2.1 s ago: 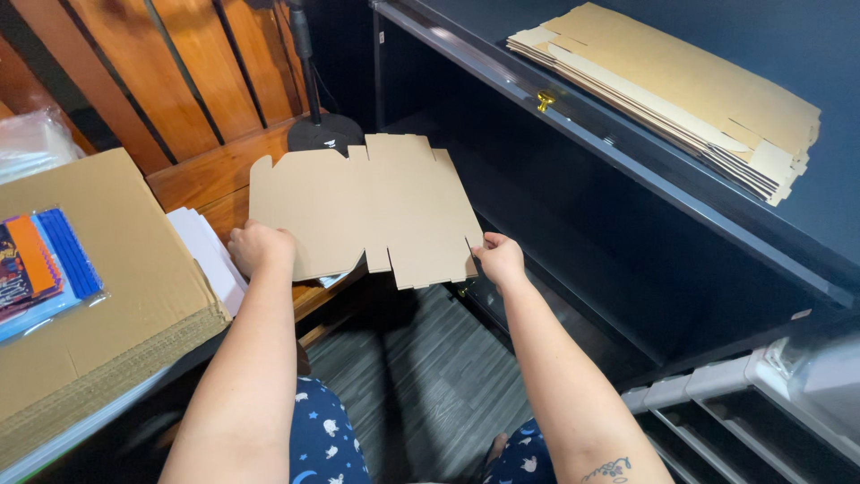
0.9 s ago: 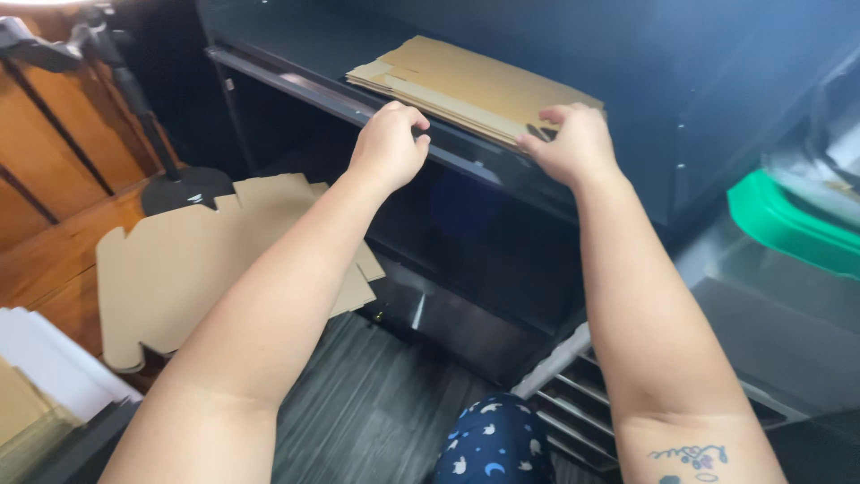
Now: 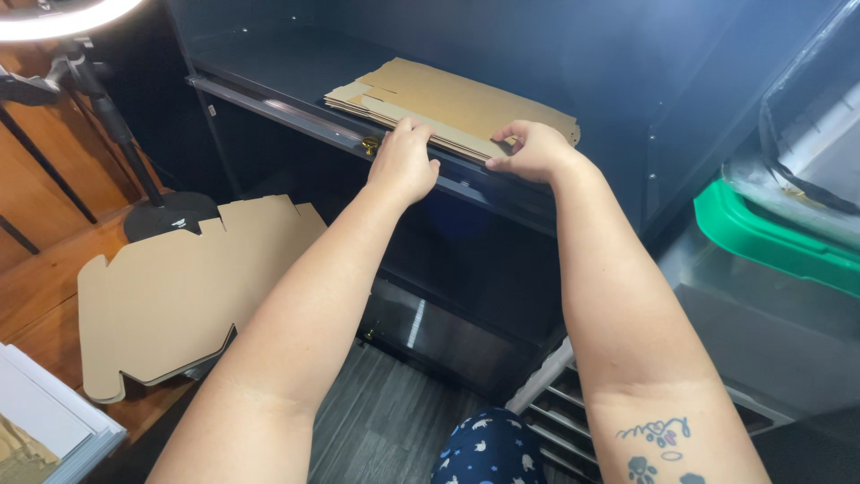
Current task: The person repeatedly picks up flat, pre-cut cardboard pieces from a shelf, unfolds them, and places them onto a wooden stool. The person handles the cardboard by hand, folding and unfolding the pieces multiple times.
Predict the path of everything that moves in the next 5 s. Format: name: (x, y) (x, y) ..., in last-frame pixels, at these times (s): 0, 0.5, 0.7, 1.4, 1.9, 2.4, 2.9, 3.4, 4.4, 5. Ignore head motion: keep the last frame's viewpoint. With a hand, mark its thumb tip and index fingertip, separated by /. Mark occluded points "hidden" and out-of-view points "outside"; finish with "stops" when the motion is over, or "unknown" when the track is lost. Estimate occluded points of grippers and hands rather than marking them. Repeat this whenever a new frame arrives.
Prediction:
flat pre-cut brown cardboard box blank: (457, 106) (457, 106) (457, 106) (457, 106) (459, 102) (462, 95) (442, 121) (425, 128) (291, 174) (254, 245)
left hand: (434, 163)/(431, 135) (439, 154)/(428, 131) (441, 156)/(429, 136) (446, 170)/(436, 144) (445, 171)/(435, 142) (425, 143)/(426, 136) (410, 143)/(396, 139) (391, 161)/(382, 155) (215, 232)/(219, 222) (119, 296)/(130, 285)
right hand: (489, 165)/(497, 141) (489, 151)/(493, 139) (479, 159)/(487, 141) (484, 161)/(492, 141) (483, 146)/(496, 129) (477, 138)/(487, 120) (456, 166)/(469, 137) (452, 167)/(449, 154) (352, 142)/(340, 134) (326, 207)/(322, 193)

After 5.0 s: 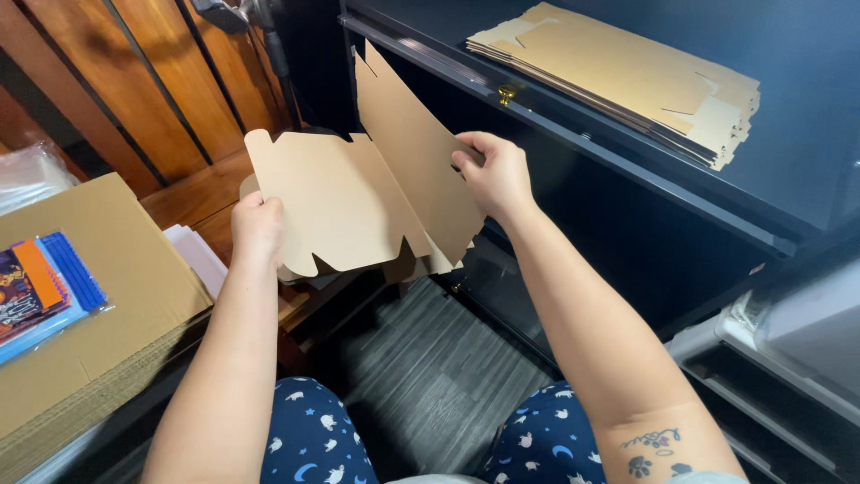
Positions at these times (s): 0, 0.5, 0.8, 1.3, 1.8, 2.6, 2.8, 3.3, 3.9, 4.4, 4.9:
flat pre-cut brown cardboard box blank: (383, 181) (367, 196) (361, 198) (356, 211) (350, 214) stops
left hand: (273, 210)/(280, 202) (256, 190)/(251, 177) (245, 218)/(239, 194) (222, 214)/(231, 218) (221, 233)/(228, 234) (218, 235)/(234, 238) (224, 239)/(231, 238) (348, 246)/(339, 231) (334, 255)/(341, 236) stops
right hand: (459, 151)/(457, 137) (461, 183)/(461, 171) (467, 204)/(471, 194) (460, 222)/(464, 211) (457, 233)/(460, 226) (456, 234)/(457, 229) (456, 235)/(459, 228) (371, 290)/(381, 253) (403, 289)/(379, 264) stops

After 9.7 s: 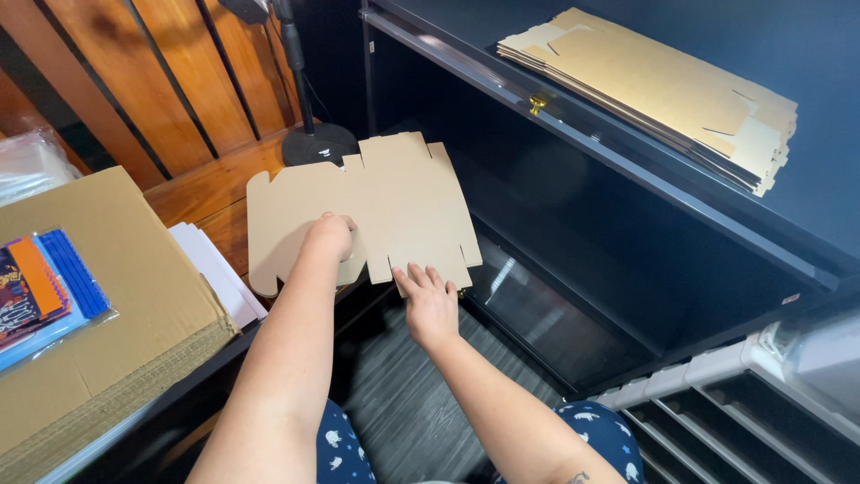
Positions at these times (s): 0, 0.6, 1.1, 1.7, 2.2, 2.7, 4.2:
left hand: (341, 250)/(353, 229) (339, 246)/(351, 228) (323, 234)/(325, 234) (321, 242)/(264, 230) (302, 241)/(263, 241) (266, 229)/(243, 231) (270, 218)/(257, 216)
right hand: (415, 293)/(394, 271) (437, 254)/(448, 237) (468, 253)/(479, 243) (479, 250)/(480, 243) (480, 249)/(480, 240) (475, 242)/(477, 239) (484, 228)/(486, 214)

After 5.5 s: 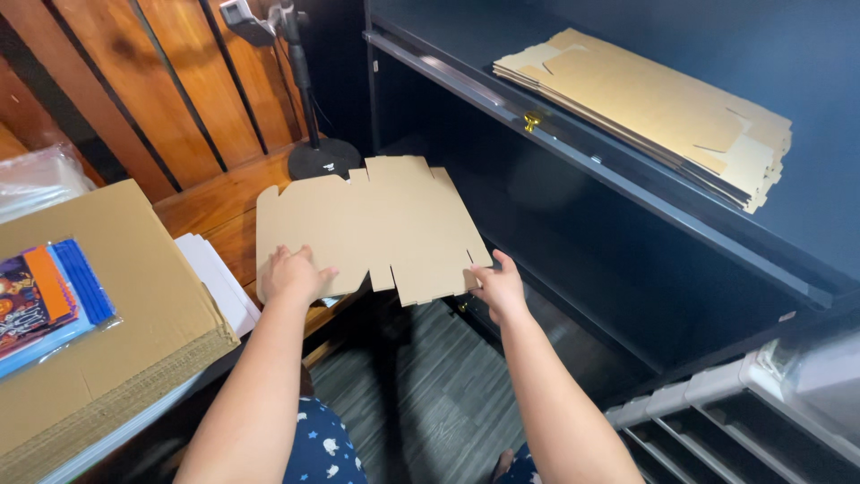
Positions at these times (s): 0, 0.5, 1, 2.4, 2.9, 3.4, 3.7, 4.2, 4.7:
flat pre-cut brown cardboard box blank: (372, 230) (360, 235) (355, 237) (367, 228) (369, 232) (387, 235) stops
left hand: (333, 269)/(309, 248) (326, 273)/(306, 252) (324, 272)/(303, 252) (348, 260)/(323, 249) (352, 260)/(334, 251) (378, 233)/(362, 227) (485, 162)/(484, 162) (620, 118)/(600, 111) (622, 116)/(603, 113)
right hand: (472, 264)/(497, 253) (473, 277)/(479, 269) (471, 278)/(476, 270) (453, 284)/(463, 273) (458, 285)/(466, 273) (516, 235)/(523, 224) (642, 169)/(646, 155) (671, 159)/(685, 145) (673, 159)/(681, 146)

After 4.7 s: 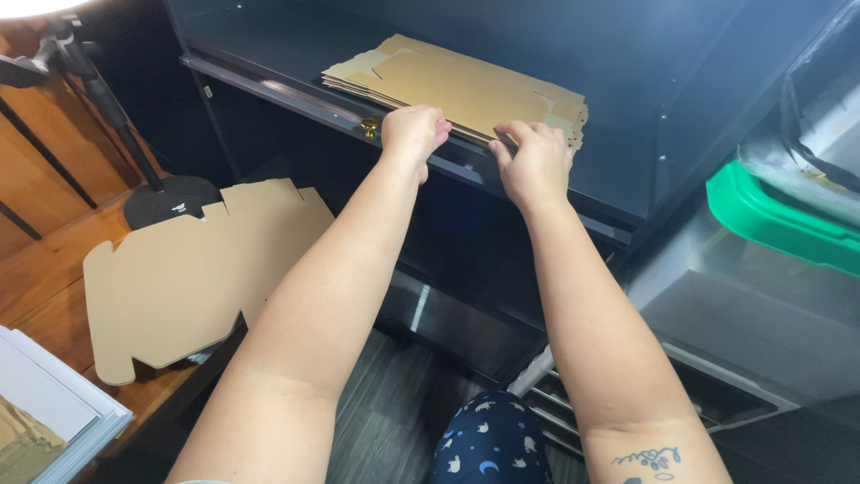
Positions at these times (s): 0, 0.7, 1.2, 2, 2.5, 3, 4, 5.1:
flat pre-cut brown cardboard box blank: (460, 87) (450, 95) (437, 104) (280, 180) (247, 247) (272, 256) (276, 280) (222, 246)
left hand: (440, 112)/(428, 112) (437, 110)/(423, 114) (412, 123)/(393, 119) (201, 189)/(199, 172) (174, 262)/(176, 245) (240, 244)/(220, 241) (246, 215)/(248, 217) (49, 280)/(66, 269)
right hand: (496, 144)/(499, 132) (484, 145)/(485, 134) (468, 139)/(475, 135) (396, 158)/(396, 166) (304, 245)/(308, 234) (297, 245)/(304, 227) (297, 231)/(289, 235) (342, 244)/(343, 225)

